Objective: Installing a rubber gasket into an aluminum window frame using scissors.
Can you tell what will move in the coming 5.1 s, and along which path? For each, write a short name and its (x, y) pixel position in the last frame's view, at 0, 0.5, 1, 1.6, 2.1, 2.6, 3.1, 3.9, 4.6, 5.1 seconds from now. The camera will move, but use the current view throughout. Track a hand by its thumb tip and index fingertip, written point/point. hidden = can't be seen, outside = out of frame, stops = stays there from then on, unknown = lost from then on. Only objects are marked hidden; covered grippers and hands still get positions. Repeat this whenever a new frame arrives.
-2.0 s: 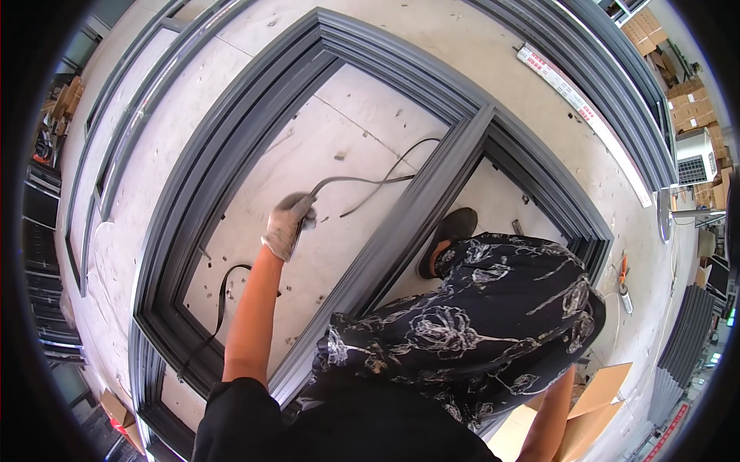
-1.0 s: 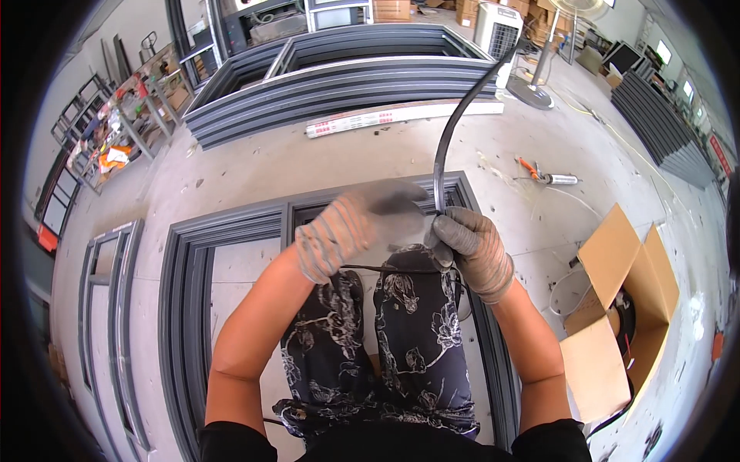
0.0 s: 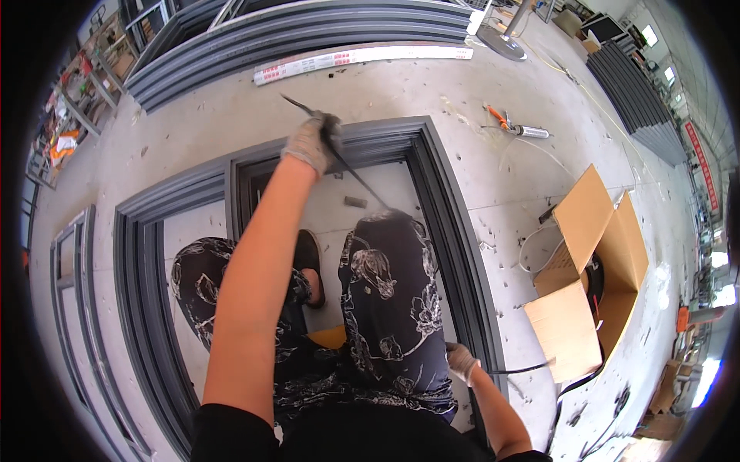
long black rubber gasket strip: (372, 193) (371, 210) (354, 227) (347, 242) (371, 226) (423, 251) (432, 228) (406, 184) stops
short black rubber gasket strip: hidden hidden (409, 247) (379, 227) (374, 235) (374, 235) (374, 235) (397, 218) (334, 184) (334, 165)
long black rubber gasket strip: hidden (404, 236) (414, 195) (390, 180) (374, 196) stops
left hand: (320, 110)/(331, 118) (368, 206)/(374, 213) (355, 216)/(363, 223) (345, 215)/(353, 221) (359, 199)/(371, 201) (419, 220)/(421, 228) (423, 225)/(424, 231) (364, 219)/(362, 216) (256, 155)/(253, 158) (256, 179)/(262, 184)
right hand: (435, 352)/(433, 347) (409, 262)/(420, 255) (405, 251)/(422, 237) (382, 226)/(389, 222) (372, 260)/(371, 255) (375, 302)/(373, 306) (374, 293)/(371, 298) (414, 247)/(425, 233) (413, 210)/(406, 231) (434, 152)/(427, 151)

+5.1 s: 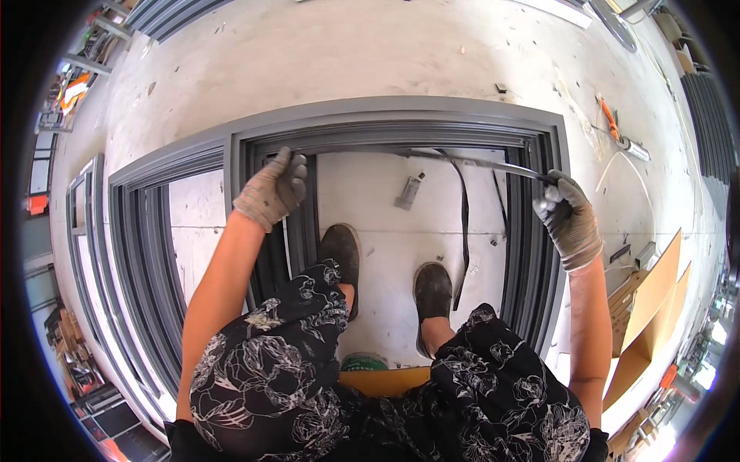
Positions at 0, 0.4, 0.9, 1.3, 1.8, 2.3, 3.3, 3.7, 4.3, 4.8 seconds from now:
short black rubber gasket strip: (410, 152) (396, 154) (394, 159) (394, 195) (376, 228) (381, 216) (353, 173) (400, 217) (420, 145) (419, 142)
left hand: (284, 152)/(292, 158) (291, 150)/(297, 158) (280, 149)/(294, 157) (301, 196)/(294, 193) (302, 251)/(295, 255) (290, 236)/(284, 232) (225, 134)/(245, 134) (423, 200)/(417, 215) (342, 157)/(333, 153) (342, 155)/(337, 147)
right hand: (564, 184)/(553, 174) (530, 173)/(520, 160) (523, 162)/(516, 157) (528, 164)/(517, 160) (478, 177)/(467, 176) (496, 176)/(487, 173) (463, 189)/(463, 180) (454, 173)/(443, 174) (508, 141)/(495, 151) (504, 138)/(498, 143)

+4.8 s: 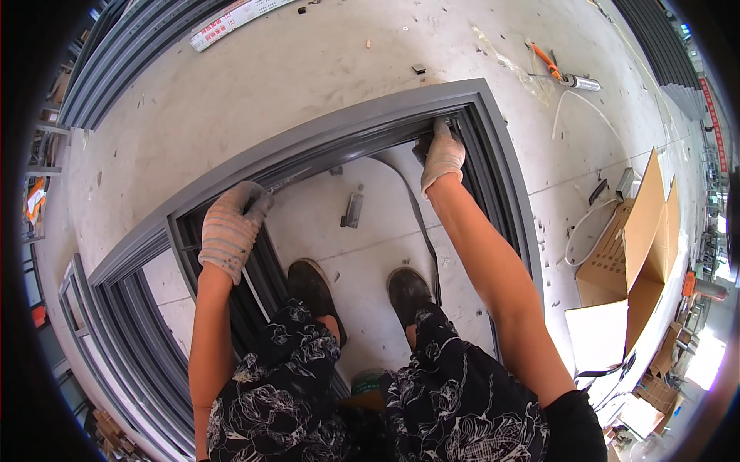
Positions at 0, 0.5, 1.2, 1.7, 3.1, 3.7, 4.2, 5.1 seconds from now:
short black rubber gasket strip: (341, 158) (346, 196) (330, 175) (336, 170) (324, 166) (301, 181) (334, 178) (298, 169)
left hand: (265, 203)/(260, 195) (289, 245)/(290, 235) (249, 225)/(249, 218) (259, 216)/(256, 208) (233, 217)/(229, 205) (229, 222)/(227, 200) (299, 215)/(311, 222) (241, 196)/(243, 190)
right hand: (430, 121)/(426, 129) (400, 138)/(396, 147) (423, 130)/(417, 139) (426, 130)/(423, 139) (426, 125)/(421, 128) (414, 135)/(414, 125) (406, 126)/(408, 130) (397, 132)/(391, 135)

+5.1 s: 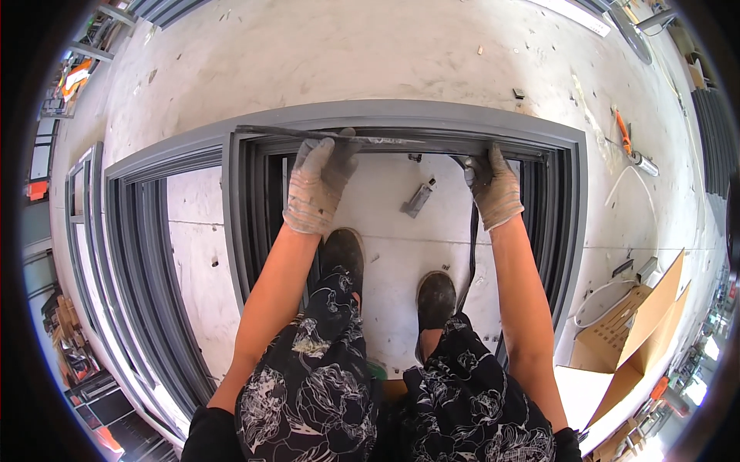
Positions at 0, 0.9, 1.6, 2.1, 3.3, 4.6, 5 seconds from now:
short black rubber gasket strip: (393, 141) (400, 149) (417, 147) (415, 147) (375, 145) (378, 146) (386, 141)
left hand: (328, 144)/(331, 139) (332, 154)/(336, 153) (330, 153)/(336, 152) (335, 161)/(343, 158) (284, 145)/(303, 147) (367, 142)/(370, 146) (372, 140)/(374, 145)
right hand: (493, 147)/(485, 146) (466, 145)/(464, 151) (504, 148)/(501, 148) (504, 157)/(507, 150) (418, 143)/(419, 147) (387, 146)/(389, 151) (388, 146)/(389, 153)

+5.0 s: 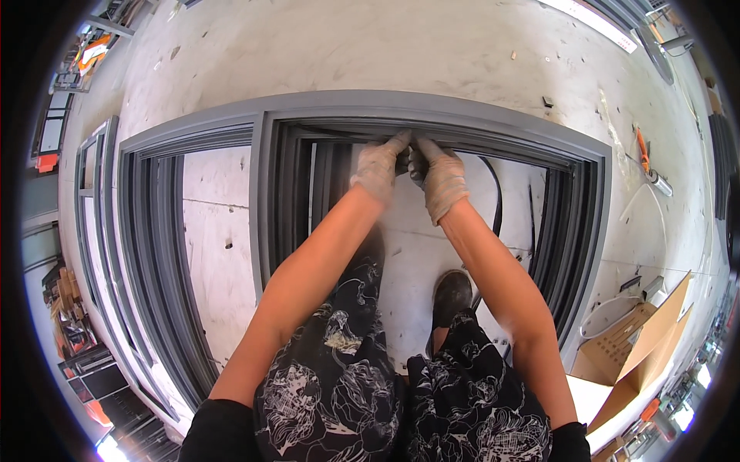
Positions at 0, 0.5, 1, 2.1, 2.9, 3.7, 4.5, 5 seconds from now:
short black rubber gasket strip: (416, 135) (429, 138) (441, 138) (432, 133) (415, 126) (411, 130) (427, 131) (426, 132)
left hand: (404, 133)/(404, 138) (424, 139)/(423, 144) (450, 139)/(453, 142) (394, 128)/(393, 132) (322, 126)/(337, 125) (300, 124)/(332, 117) (360, 129)/(364, 131) (382, 131)/(380, 134)
right hand: (418, 141)/(418, 148) (446, 140)/(444, 146) (467, 144)/(463, 149) (488, 142)/(487, 149) (494, 139)/(493, 149) (494, 140)/(492, 151) (490, 142)/(485, 154) (488, 139)/(484, 151)

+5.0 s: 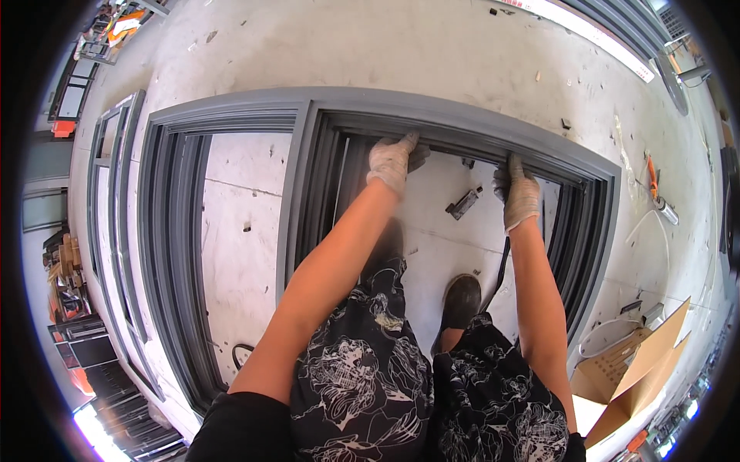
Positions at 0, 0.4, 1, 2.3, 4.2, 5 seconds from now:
short black rubber gasket strip: (456, 142) (458, 140) (482, 147) (465, 146) stops
long black rubber gasket strip: (504, 256) (504, 256) (504, 256) (462, 223) (611, 414) outside
left hand: (416, 136)/(413, 138) (359, 122)/(370, 127) (342, 121)/(356, 130) (411, 159)/(416, 159) (89, 156)/(95, 148) (534, 411)/(569, 366)
right hand: (510, 154)/(506, 165) (511, 156)/(508, 165) (560, 180)/(547, 183) (475, 262)/(469, 261) (701, 290)/(698, 286) (632, 413)/(614, 394)

